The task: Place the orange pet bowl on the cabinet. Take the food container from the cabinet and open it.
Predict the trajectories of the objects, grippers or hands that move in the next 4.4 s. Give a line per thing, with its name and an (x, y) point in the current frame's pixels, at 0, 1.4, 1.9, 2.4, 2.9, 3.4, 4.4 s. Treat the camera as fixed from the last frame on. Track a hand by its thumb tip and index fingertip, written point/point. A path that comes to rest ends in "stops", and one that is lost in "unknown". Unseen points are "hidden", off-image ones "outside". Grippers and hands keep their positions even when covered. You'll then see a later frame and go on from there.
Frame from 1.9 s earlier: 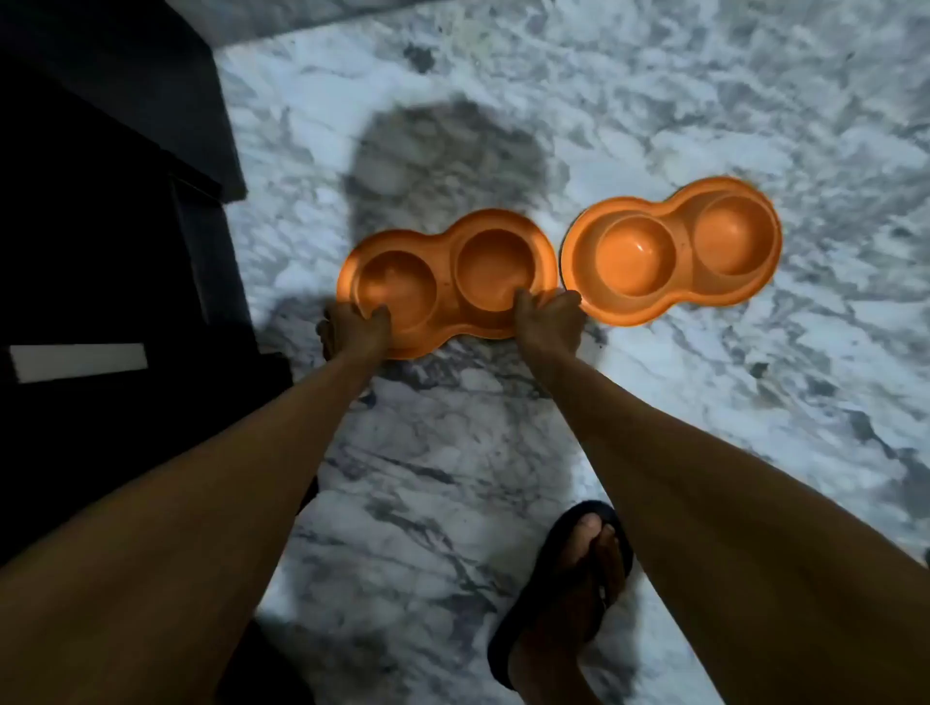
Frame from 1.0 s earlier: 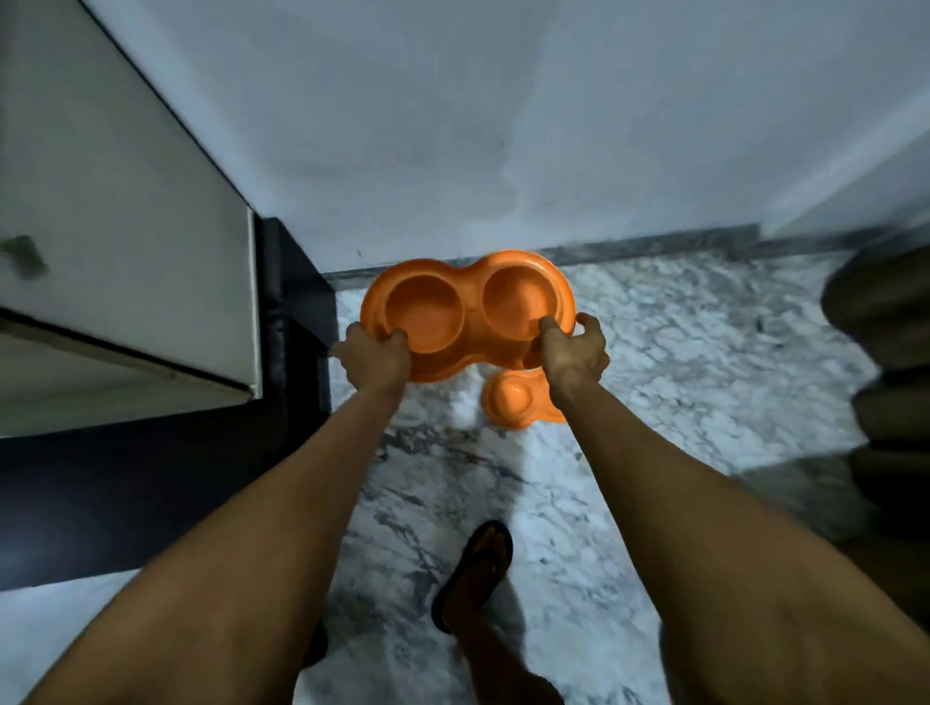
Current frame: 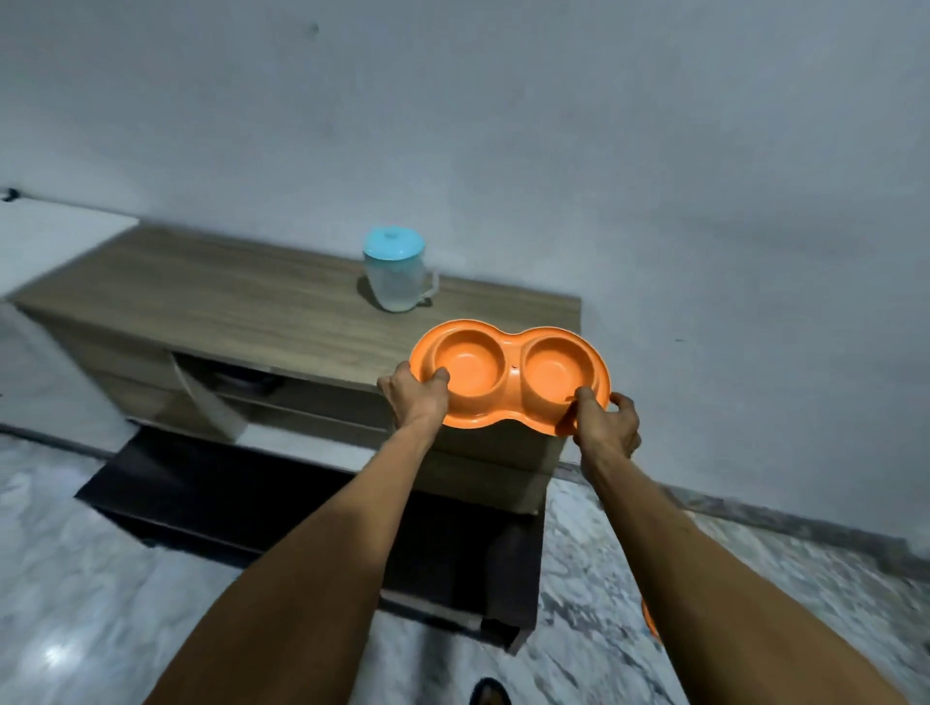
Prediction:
orange double pet bowl: (510, 375) (309, 310) stops
clear plastic food container: (247, 381) (247, 381) (247, 381) (247, 381) (247, 381) (254, 382) (178, 426)
clip-on container lid with sticker: hidden hidden hidden hidden (198, 365) (245, 369) (161, 404)
left hand: (441, 367)/(419, 368) (270, 297)/(260, 312) (251, 286)/(241, 309) (133, 338)/(141, 353) (171, 376)/(178, 382) (213, 373)/(220, 375) (127, 408)/(127, 416)
right hand: (583, 382)/(610, 390) (348, 310)/(376, 325) (340, 314)/(369, 334) (278, 371)/(297, 388) (247, 403)/(245, 413) (264, 377)/(285, 378) (203, 419)/(204, 415)

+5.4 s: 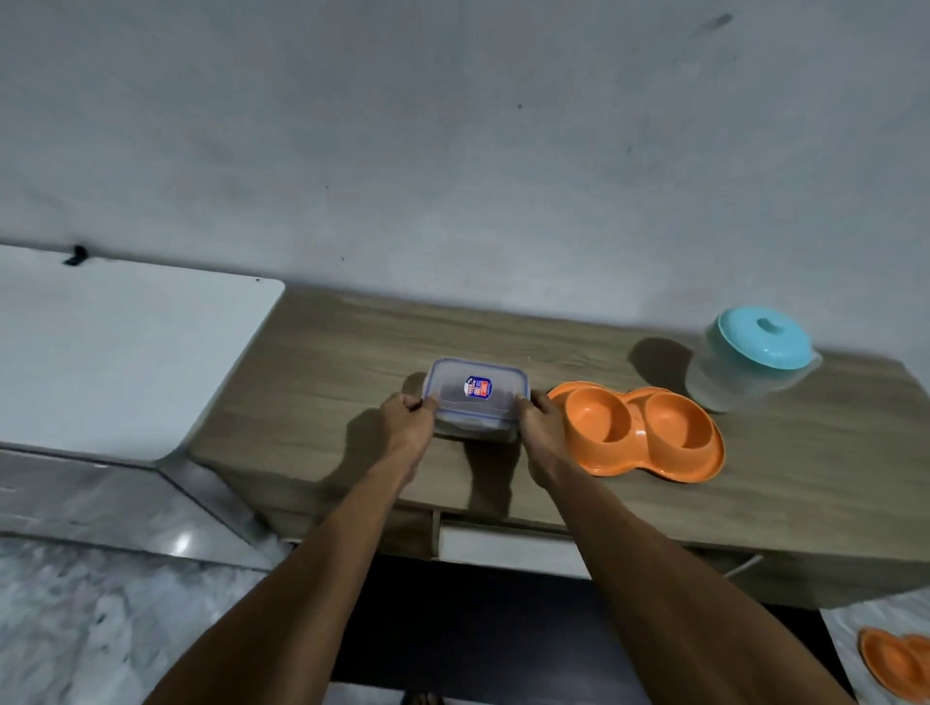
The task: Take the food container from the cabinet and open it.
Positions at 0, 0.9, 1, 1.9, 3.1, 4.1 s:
clip-on container lid with sticker: (477, 388) (473, 393) (474, 395) (468, 396) (471, 392) (480, 343)
left hand: (434, 399)/(424, 407) (424, 346)/(414, 368) (426, 348)/(417, 369) (475, 393)/(443, 407) (442, 401)/(443, 402) (426, 412)/(426, 408)
right hand: (513, 402)/(506, 395) (533, 370)/(519, 388) (533, 371)/(519, 388) (459, 352)/(472, 364) (511, 387)/(525, 402) (510, 342)/(516, 346)

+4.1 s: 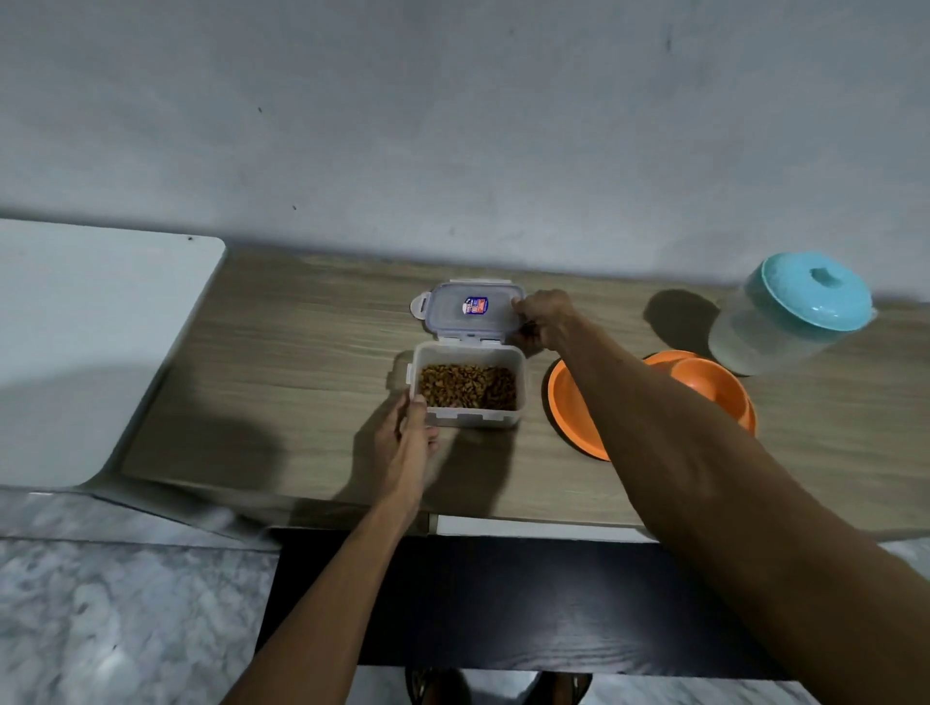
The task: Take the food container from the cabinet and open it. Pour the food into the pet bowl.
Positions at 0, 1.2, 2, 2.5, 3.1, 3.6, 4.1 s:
clear plastic food container: (466, 385) (523, 357) (725, 359) (715, 359) stops
left hand: (416, 399)/(415, 392) (425, 388)/(448, 403) (593, 438)/(562, 389) (587, 438)/(566, 380) stops
right hand: (509, 304)/(518, 310) (569, 351)/(564, 353) (739, 344)/(780, 360) (715, 359)/(767, 361) (711, 363)/(763, 362) stops

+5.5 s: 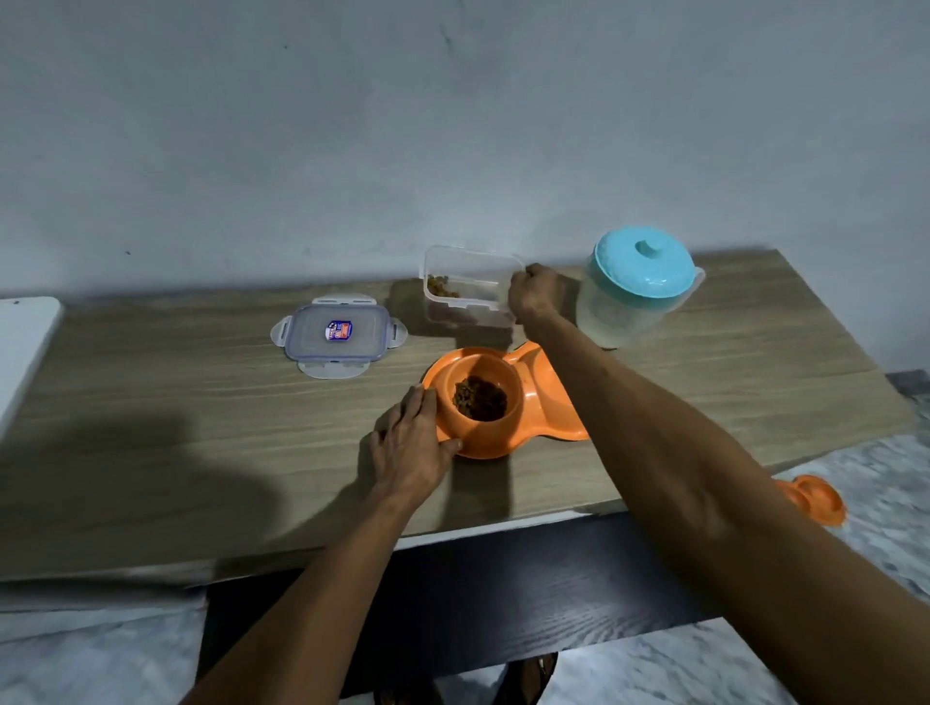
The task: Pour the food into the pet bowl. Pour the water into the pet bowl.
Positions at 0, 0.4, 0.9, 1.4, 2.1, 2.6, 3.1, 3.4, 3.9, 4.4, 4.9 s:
clear plastic food container: (472, 286) (457, 300) stops
water pitcher with blue lid: (634, 286) (634, 286) (634, 286) (634, 286) (633, 286) (647, 294) (657, 297) stops
left hand: (460, 439)/(430, 382) (454, 437)/(428, 379) (453, 438)/(426, 379) (534, 413)/(490, 349) (582, 406)/(531, 354) stops
right hand: (521, 273)/(510, 285) (506, 278)/(499, 290) (502, 281)/(501, 291) (619, 203)/(603, 217) (682, 249)/(674, 269) (686, 259)/(705, 268) (691, 235)/(714, 254) stops

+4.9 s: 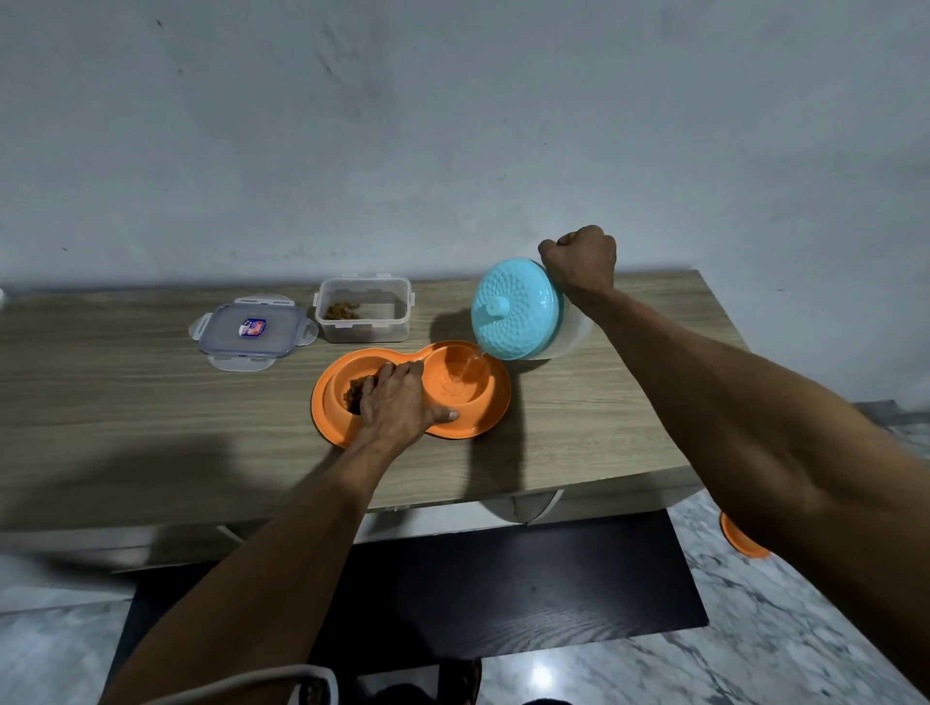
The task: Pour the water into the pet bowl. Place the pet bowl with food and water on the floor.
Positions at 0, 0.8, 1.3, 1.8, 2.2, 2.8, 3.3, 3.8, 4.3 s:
orange double pet bowl: (413, 392) (413, 392) (413, 392) (413, 392) (413, 392) (413, 392) (414, 393) (423, 408) (591, 456)
water pitcher with blue lid: (527, 310) (527, 308) (528, 308) (527, 309) (534, 304) (540, 288) (532, 301) stops
left hand: (458, 409)/(421, 357) (457, 411)/(422, 360) (458, 411)/(423, 363) (458, 411)/(423, 362) (457, 411)/(421, 359) (461, 407)/(424, 353) (348, 387)/(308, 399) (356, 402)/(330, 412) (522, 431)/(492, 431)
right hand: (555, 252)/(567, 269) (555, 251)/(566, 268) (554, 249)/(566, 266) (552, 252)/(566, 267) (570, 263)/(585, 271) (590, 258)/(586, 271) (504, 352)/(508, 378) (491, 397)/(509, 410) (686, 472)/(699, 491)

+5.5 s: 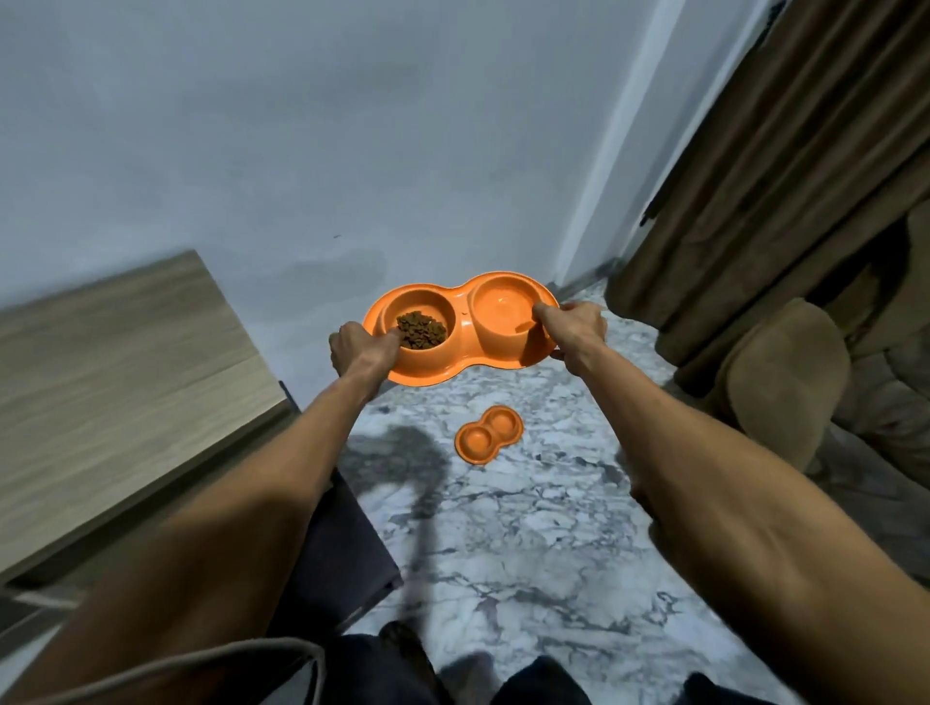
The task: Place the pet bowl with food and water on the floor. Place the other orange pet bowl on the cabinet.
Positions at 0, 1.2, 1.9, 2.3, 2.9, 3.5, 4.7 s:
orange double pet bowl: (461, 327) (421, 449) (413, 471) stops
orange double pet bowl: (488, 435) (488, 435) (488, 435) (488, 435) (488, 438) (481, 373) (95, 451)
left hand: (398, 331)/(382, 347) (395, 464)/(392, 470) (389, 488)/(387, 493) (412, 466)/(403, 477) (476, 453)/(461, 462) (466, 384)/(459, 394) outside
right hand: (534, 309)/(549, 318) (448, 433)/(455, 430) (437, 458)/(444, 461) (464, 432)/(467, 438) (513, 426)/(519, 422) (512, 357)/(520, 351) (198, 392)/(242, 367)

